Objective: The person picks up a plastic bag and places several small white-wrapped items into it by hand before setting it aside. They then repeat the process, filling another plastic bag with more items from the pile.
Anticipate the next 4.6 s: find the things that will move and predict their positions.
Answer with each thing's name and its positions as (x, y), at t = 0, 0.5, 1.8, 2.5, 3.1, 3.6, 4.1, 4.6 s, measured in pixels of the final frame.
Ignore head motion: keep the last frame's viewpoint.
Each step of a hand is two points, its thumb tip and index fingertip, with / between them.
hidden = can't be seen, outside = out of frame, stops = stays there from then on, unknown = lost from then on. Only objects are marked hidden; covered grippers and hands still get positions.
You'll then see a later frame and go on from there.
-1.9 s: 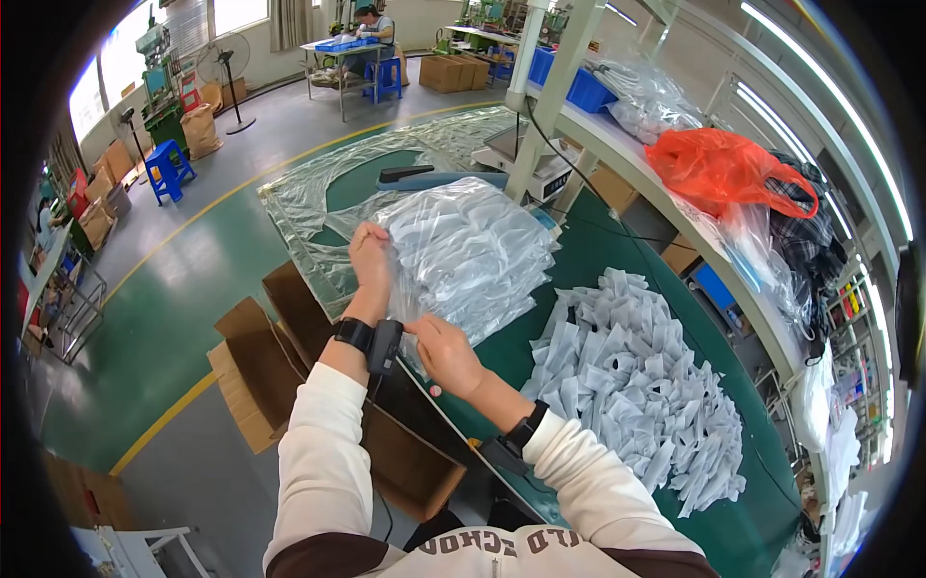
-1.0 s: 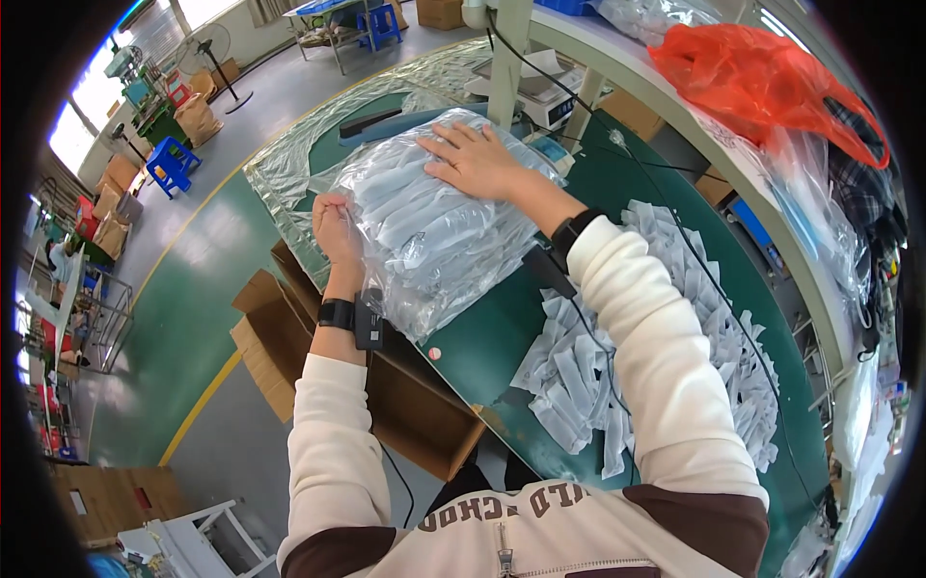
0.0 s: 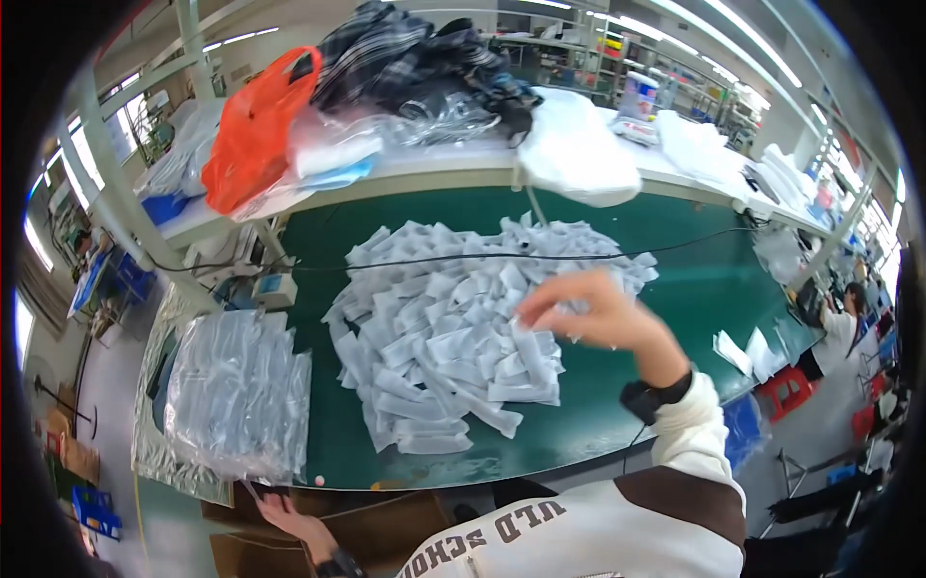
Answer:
clear plastic bag: hidden hidden (606, 322) (555, 382) (578, 389) (621, 379) (657, 371) (677, 354)
left hand: (264, 504)/(258, 496) (435, 468)/(436, 460) (576, 358)/(582, 362) (521, 354)/(526, 368) (587, 386)/(584, 385) (634, 361)/(635, 369) (663, 351)/(661, 356) (648, 320)/(639, 304)
right hand: (542, 326)/(524, 312) (579, 126)/(578, 122) (613, 399)/(613, 388) (595, 368)/(573, 368) (592, 350)/(596, 356) (646, 367)/(653, 369) (660, 379)/(650, 366) (676, 360)/(681, 336)

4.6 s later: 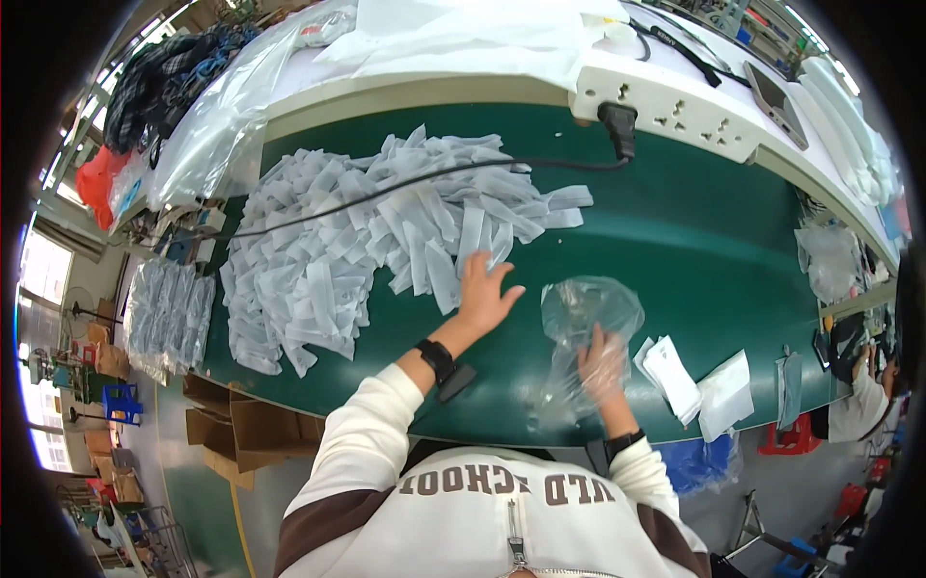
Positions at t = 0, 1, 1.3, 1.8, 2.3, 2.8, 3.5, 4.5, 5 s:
clear plastic bag: (583, 347) (589, 326) stops
bundle of white-wrapped items: hidden (457, 366) (462, 380) (477, 395) (464, 400) (469, 399) (460, 402) (461, 395) (455, 384)
left hand: (520, 290)/(509, 264) (437, 378)/(445, 365) (449, 389)/(453, 372) (451, 408)/(455, 391) (438, 405)/(438, 397) (441, 416)/(449, 395) (439, 414)/(444, 395) (443, 416)/(444, 378) (435, 405)/(438, 368)
right hand: (582, 353)/(603, 322) (521, 405)/(517, 388) (469, 381)/(467, 370) (484, 342)/(485, 334) (477, 385)/(481, 385) (490, 326)/(481, 315) (467, 375)/(468, 365) (463, 290)/(464, 280) (475, 366)/(471, 359)

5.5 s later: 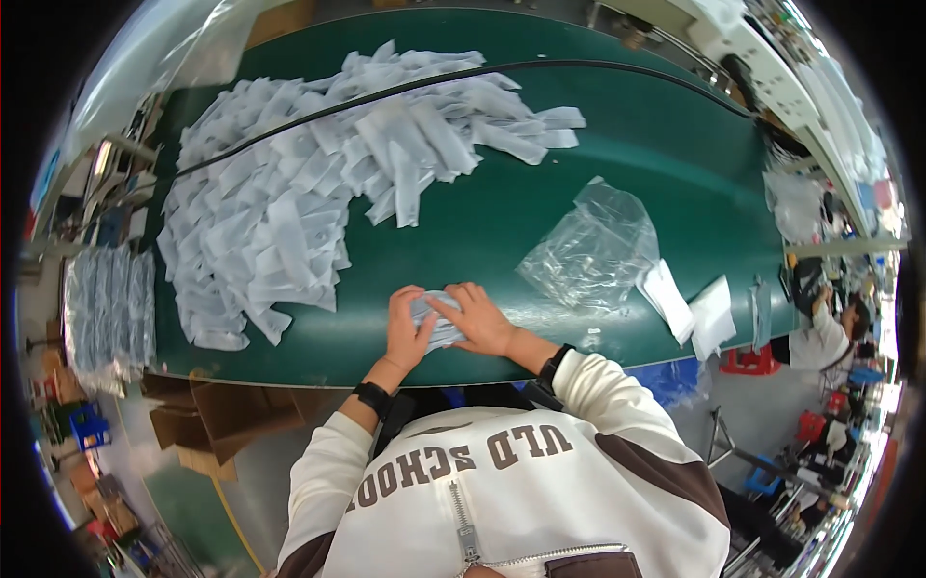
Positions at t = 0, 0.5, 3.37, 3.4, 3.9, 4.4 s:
bundle of white-wrapped items: (437, 319) (547, 329) (604, 225) stops
left hand: (437, 320)/(424, 296) (523, 274)/(525, 257) outside outside outside unknown
right hand: (452, 343)/(431, 295) (540, 362)/(570, 319) (449, 191)/(462, 171) (445, 197)/(459, 177) (416, 225)/(424, 178) (395, 218)/(397, 210)

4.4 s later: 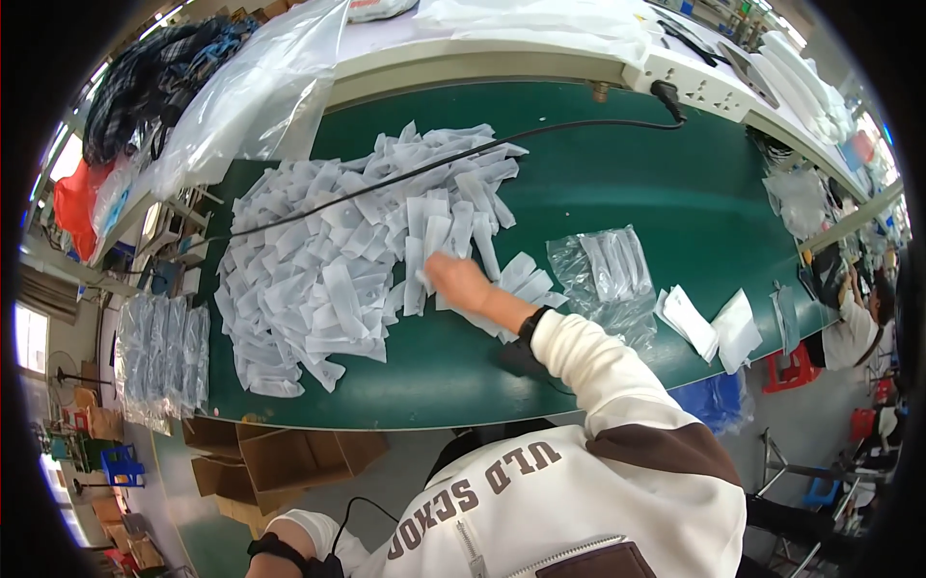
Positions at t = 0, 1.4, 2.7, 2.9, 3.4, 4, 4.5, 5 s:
bundle of white-wrapped items: hidden (467, 374) (488, 388) (489, 389) (482, 384) stops
right hand: (429, 279)/(430, 271) (474, 359)/(477, 353) (513, 301)/(510, 301) (501, 341)/(501, 336) (494, 368)/(487, 353) (497, 386)/(494, 371) (499, 353)/(501, 347) (535, 304)/(534, 290)

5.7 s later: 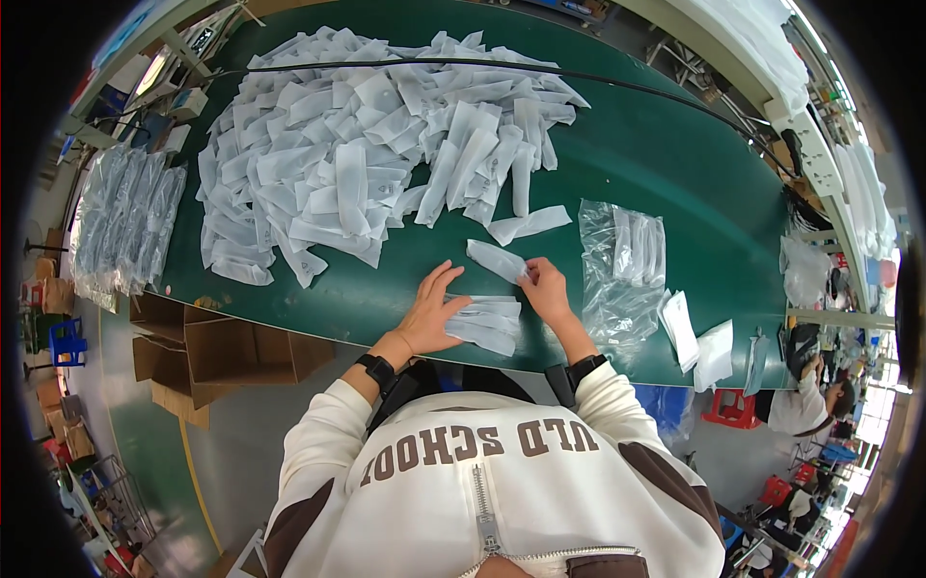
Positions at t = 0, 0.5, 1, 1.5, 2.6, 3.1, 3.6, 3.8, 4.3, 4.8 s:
clear plastic bag: (624, 272) (624, 272) (624, 272) (624, 272) (628, 271) (619, 255) (607, 261) (612, 252) (604, 248) (598, 254)
bundle of white-wrapped items: (485, 324) (490, 315) (492, 321) (494, 312) (614, 371) (588, 283) (565, 244) (569, 228) (563, 221) (571, 227)
left hand: (462, 335)/(470, 304) (463, 335)/(473, 303) (472, 336)/(482, 295) (470, 330)/(483, 294) (588, 330)/(588, 316) (592, 307)/(586, 306) (586, 340)/(577, 338) (575, 344)/(566, 341) (567, 333)/(557, 329) (550, 257)/(546, 243)
right hand: (523, 278)/(528, 268) (536, 262)/(536, 248) (516, 275)/(521, 269) (501, 300)/(508, 265) (604, 386)/(620, 365) (584, 293)/(585, 278) (545, 270)/(563, 253) (549, 253)/(588, 239) (571, 251)/(588, 230) (595, 270)/(599, 266)

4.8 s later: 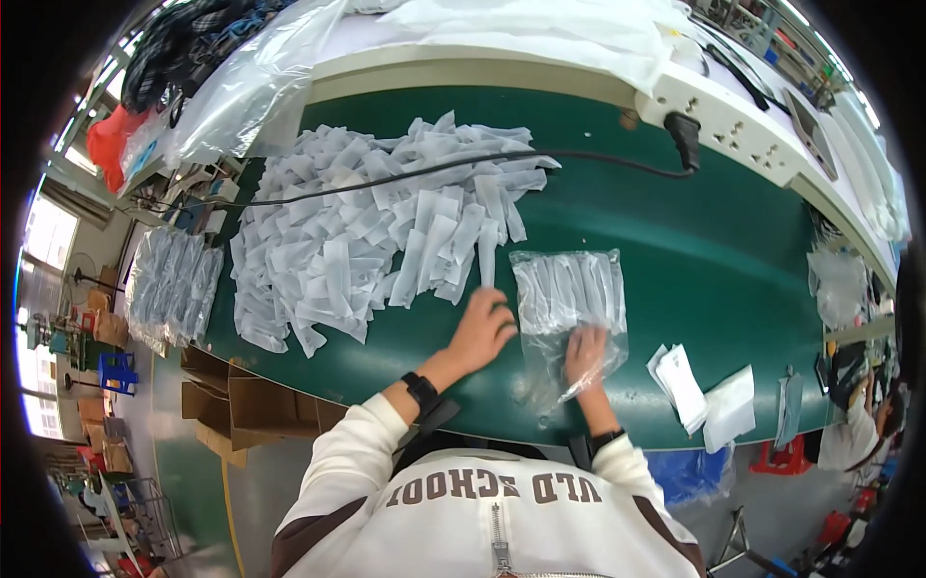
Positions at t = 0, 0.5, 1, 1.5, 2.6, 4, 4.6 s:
bundle of white-wrapped items: hidden (459, 292) (454, 349) (466, 381) (457, 380) (462, 396) (462, 394)
left hand: (517, 330)/(511, 317) (463, 317)/(477, 289) (444, 385)/(449, 349) (446, 404)/(451, 382) (435, 402)/(441, 390) (442, 406)/(445, 384) (443, 409)/(443, 382)
right hand: (577, 336)/(582, 331) (631, 376)/(630, 371) (479, 349)/(474, 338) (465, 341)/(463, 329) (473, 381)/(474, 368) (488, 371)/(476, 361) (478, 368)/(481, 350)

